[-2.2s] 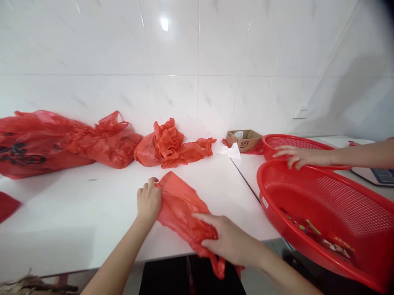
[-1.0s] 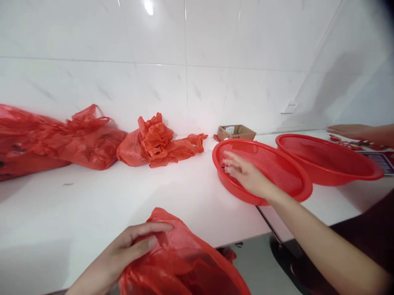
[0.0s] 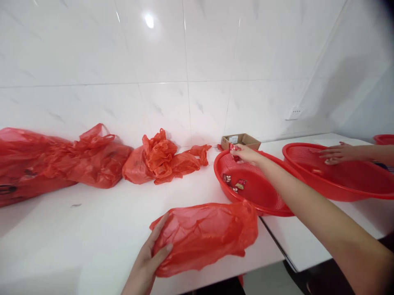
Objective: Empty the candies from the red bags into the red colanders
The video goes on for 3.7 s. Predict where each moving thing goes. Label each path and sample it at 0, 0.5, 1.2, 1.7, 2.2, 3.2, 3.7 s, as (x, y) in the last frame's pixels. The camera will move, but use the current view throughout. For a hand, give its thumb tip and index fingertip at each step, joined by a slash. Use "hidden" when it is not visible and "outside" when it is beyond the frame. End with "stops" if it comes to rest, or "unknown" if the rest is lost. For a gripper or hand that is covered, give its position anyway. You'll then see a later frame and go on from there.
red plastic bag: (203, 236) (188, 243) (189, 246) (195, 242) (195, 240) (185, 247) (182, 249)
handful of wrapped candies: (217, 206) (207, 215) (204, 236) stops
handful of wrapped candies: (235, 184) (235, 184) (235, 184) (235, 184) (239, 183) (192, 223) (192, 242)
left hand: (172, 236)/(170, 212) (180, 253)/(163, 219) (177, 259)/(157, 226) (176, 256)/(163, 223) (172, 254)/(157, 226) (169, 255)/(159, 227) (165, 260)/(155, 230)

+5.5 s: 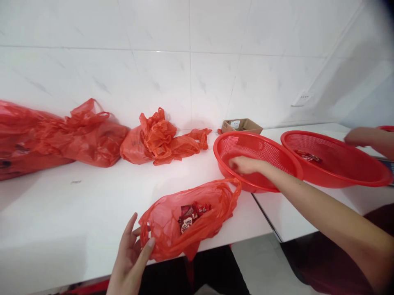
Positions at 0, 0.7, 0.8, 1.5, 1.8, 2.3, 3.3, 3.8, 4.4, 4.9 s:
red plastic bag: (188, 219) (188, 223) (189, 223) (164, 186) (173, 205) (156, 203) (175, 201) (179, 183) (183, 181) (183, 180)
left hand: (154, 232)/(136, 212) (150, 242)/(149, 241) (145, 235)/(144, 239) (110, 146)/(111, 117) (181, 163)/(185, 150) (167, 156)/(162, 171) (163, 173)/(169, 175) (156, 168)/(161, 169) (167, 171)/(169, 171) (169, 171)/(169, 171)

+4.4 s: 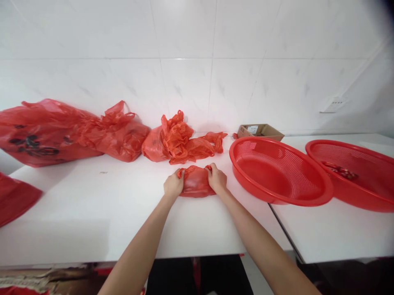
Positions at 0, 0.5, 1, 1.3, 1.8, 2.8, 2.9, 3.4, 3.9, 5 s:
red plastic bag: (196, 182) (197, 183) (196, 181) (196, 181) (197, 181) (192, 192) (185, 193) (97, 178) (111, 173) (102, 174)
red colander: (356, 173) (356, 173) (356, 173) (356, 173) (356, 173) hidden hidden hidden hidden (366, 172)
left hand: (182, 170)/(183, 171) (184, 171)/(184, 171) (181, 169)/(184, 174) (177, 167)/(180, 175) (167, 163)/(168, 174) (195, 182)/(183, 186) (187, 184)/(174, 189) (90, 175)/(90, 170) (111, 183)/(112, 182) (204, 191)/(204, 186)
right hand: (208, 169)/(208, 170) (209, 170)/(207, 170) (207, 165)/(212, 171) (214, 163)/(216, 171) (219, 162)/(218, 168) (212, 163)/(213, 167) (212, 163)/(213, 167) (209, 167)/(212, 169) (209, 168)/(211, 170) (358, 177)/(369, 189)

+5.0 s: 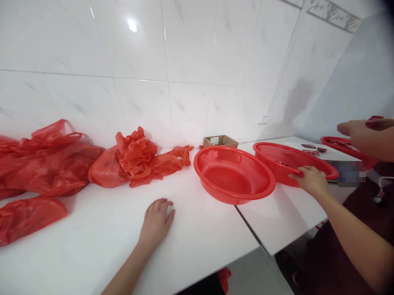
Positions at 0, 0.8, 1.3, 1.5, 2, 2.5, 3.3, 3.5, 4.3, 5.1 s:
red plastic bag: (169, 162) (169, 162) (169, 162) (169, 162) (169, 162) (170, 161) (174, 222) (155, 226) (148, 244) (147, 250)
red colander: (292, 164) (157, 175) (202, 183) (228, 183) (234, 193) (238, 190) stops
right hand: (288, 168)/(296, 176) (222, 203)/(214, 208) (232, 210)/(228, 212) (243, 211)/(241, 207) (184, 176)/(183, 174) (170, 151)/(173, 148) (152, 173)/(134, 166) (150, 207)/(120, 204) (186, 233)/(176, 220) (218, 210)/(207, 202)

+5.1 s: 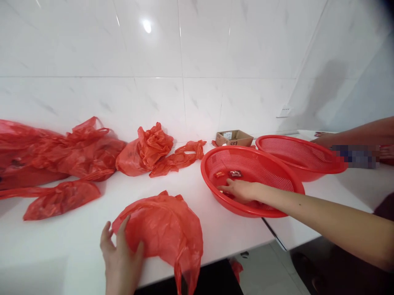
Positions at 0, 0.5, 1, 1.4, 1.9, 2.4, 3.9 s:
red plastic bag: (165, 231) (163, 255) (156, 283) (177, 249) (164, 250) (169, 253) hidden
pair of red patterned candy packets: (227, 190) (230, 174) (131, 247) (175, 212) (174, 220) (173, 229) (171, 229)
dark brown candy packet: (235, 174) (235, 174) (235, 174) (235, 174) (235, 174) (235, 174) (221, 162)
left hand: (139, 236)/(127, 219) (132, 236)/(131, 239) (145, 206)/(139, 212) (129, 210)/(129, 210) (107, 219)/(107, 228) (131, 230)/(129, 238) unknown
right hand: (232, 201)/(220, 193) (226, 179)/(226, 175) (116, 275)/(147, 230) (167, 224)/(170, 214) (176, 214)/(173, 210) (180, 225)/(173, 226) (217, 171)/(218, 170)

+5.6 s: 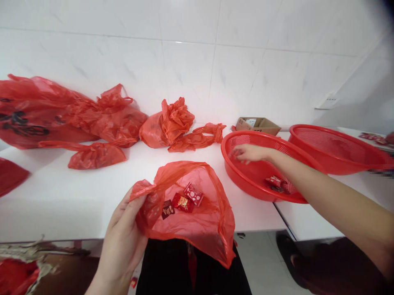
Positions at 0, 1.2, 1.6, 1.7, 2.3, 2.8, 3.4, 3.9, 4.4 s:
red plastic bag: (188, 209) (190, 202) (190, 207) (190, 207) (188, 201) (184, 214) (186, 212) (181, 209) (182, 184)
small red and gold candy: hidden (195, 208) (195, 208) (195, 208) (195, 208) (195, 208) (195, 208) (195, 208) (193, 168)
red candy packet: (275, 181) hidden hidden (267, 169) (189, 192) (178, 207) (178, 207) hidden hidden
dark red candy packet: (279, 189) (279, 189) (279, 189) (279, 189) hidden hidden (227, 182) (188, 196) hidden
left hand: (148, 189)/(150, 184) (153, 181)/(155, 178) (153, 187)/(155, 182) (152, 187)/(155, 183) (139, 181)/(154, 175) (126, 206)/(137, 193) (128, 202)/(144, 189) (132, 202)/(143, 182) (153, 162)/(156, 155)

